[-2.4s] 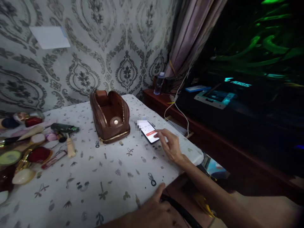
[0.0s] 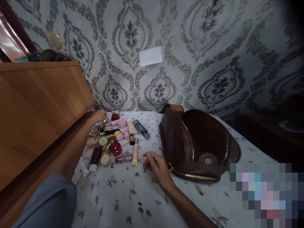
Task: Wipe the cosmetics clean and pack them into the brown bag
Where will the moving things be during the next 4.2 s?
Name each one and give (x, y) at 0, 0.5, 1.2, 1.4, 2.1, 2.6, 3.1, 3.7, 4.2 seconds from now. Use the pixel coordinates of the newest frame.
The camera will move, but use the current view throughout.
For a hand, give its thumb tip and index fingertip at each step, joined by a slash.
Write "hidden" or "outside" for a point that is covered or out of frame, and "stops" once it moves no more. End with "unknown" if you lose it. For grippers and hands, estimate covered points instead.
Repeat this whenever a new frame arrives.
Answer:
white wipe: hidden (100, 124) (99, 101) (99, 93) (109, 112) (116, 113) (122, 129) (135, 169) (140, 171)
red jar with rose-gold lid: (115, 116) (115, 116) (115, 116) (115, 116) (115, 116) hidden hidden (153, 181) (154, 181)
right hand: (147, 153)/(142, 159) (146, 154)/(142, 158) (146, 155)/(141, 158) (146, 155)/(142, 158) (146, 155)/(141, 159) (148, 154)/(142, 160) (143, 157)/(143, 149) (148, 191)/(149, 170) (148, 192)/(153, 161)

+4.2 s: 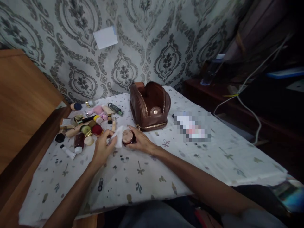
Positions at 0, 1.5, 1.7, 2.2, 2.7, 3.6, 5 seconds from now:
white wipe: (119, 136) (122, 136) (122, 138) (119, 140) (117, 138) (123, 141) (118, 148)
red jar with rose-gold lid: (129, 137) (131, 139) (131, 141) (129, 144) (125, 148) (129, 145) (129, 143)
left hand: (117, 137)/(116, 139) (120, 136)/(121, 133) (122, 138)/(122, 136) (121, 138)/(121, 138) (119, 136)/(120, 137) (121, 150)/(127, 143) (118, 147)/(121, 142)
right hand: (126, 146)/(126, 126) (126, 147)/(126, 127) (126, 151)/(125, 128) (127, 154)/(124, 131) (126, 149)/(123, 135) (128, 143)/(123, 136) (130, 147)/(126, 138)

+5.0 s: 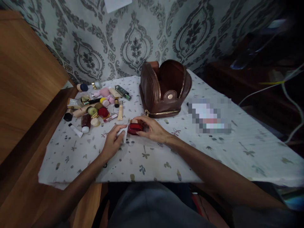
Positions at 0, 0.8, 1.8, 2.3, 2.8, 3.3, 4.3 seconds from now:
white wipe: (123, 132) (128, 132) (128, 129) (126, 129) (125, 131) (131, 131) (125, 131)
left hand: (124, 131)/(127, 127) (130, 131)/(135, 124) (127, 130)/(130, 122) (125, 129)/(129, 124) (125, 129)/(129, 124) (129, 131)/(133, 125) (126, 127)/(129, 126)

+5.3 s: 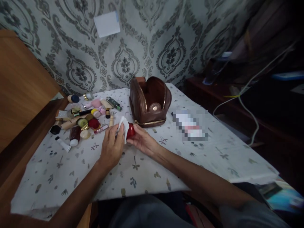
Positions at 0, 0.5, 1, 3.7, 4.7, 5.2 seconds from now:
white wipe: (123, 127) (117, 131) hidden (127, 87) (87, 95) (90, 89)
red jar with rose-gold lid: (130, 131) (129, 131) (131, 119) (144, 94) stops
left hand: (123, 135)/(126, 123) (115, 123)/(115, 122) (127, 107)/(127, 106) (133, 85)/(134, 81) (87, 96)/(89, 92) (94, 97)/(94, 91)
right hand: (133, 125)/(130, 125) (130, 134)/(126, 120) (124, 131)/(128, 104) (140, 72)/(143, 72) (109, 118)/(111, 125) (111, 119)/(113, 125)

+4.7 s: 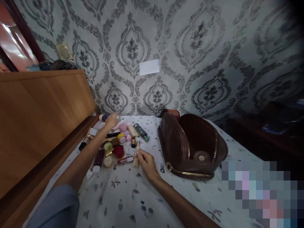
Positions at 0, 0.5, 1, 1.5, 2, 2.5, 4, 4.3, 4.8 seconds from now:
white wipe: (117, 118) (121, 114) (126, 109) (146, 155) (147, 168) (148, 169) (141, 175) (145, 179) (143, 171)
frosted jar with gold lid: hidden hidden (128, 111) (166, 160) (173, 175) (167, 178) (158, 184) (164, 180) (163, 184)
left hand: (117, 120)/(120, 116) (122, 120)/(123, 115) (131, 109)/(126, 105) (161, 158)/(152, 143) (146, 158)/(147, 156) (151, 167)/(151, 160) (142, 155)/(149, 161) (149, 161)/(152, 160) (146, 159)/(146, 157)
right hand: (137, 152)/(137, 160) (139, 153)/(139, 161) (139, 153)/(140, 159) (165, 152)/(153, 156) (168, 165)/(160, 162) (162, 171)/(159, 163) (149, 186)/(154, 164) (151, 181)/(159, 157) (148, 183)/(152, 166)

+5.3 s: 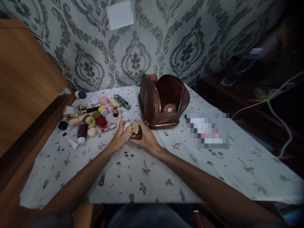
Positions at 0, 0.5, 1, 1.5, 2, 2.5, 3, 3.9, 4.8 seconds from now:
white wipe: (127, 130) (129, 128) (131, 127) (126, 131) (122, 133) (126, 131) (123, 131) (124, 125) (125, 128)
frosted jar with gold lid: (135, 131) (134, 132) (135, 131) (136, 130) (132, 132) (131, 133) (133, 133) (131, 132) (137, 123)
left hand: (130, 127)/(130, 124) (128, 122)/(125, 131) (130, 125)/(136, 121) (127, 131)/(130, 130) (126, 126)/(128, 126) (135, 140)/(135, 126) (131, 133)/(133, 128) (124, 123)/(126, 124) (125, 129)/(129, 122)
right hand: (130, 140)/(133, 121) (131, 140)/(131, 128) (131, 138)/(132, 124) (131, 137)/(132, 125) (131, 141)/(132, 121) (131, 142)/(133, 119) (128, 138)/(133, 128) (129, 139)/(131, 126) (144, 121)/(134, 124)

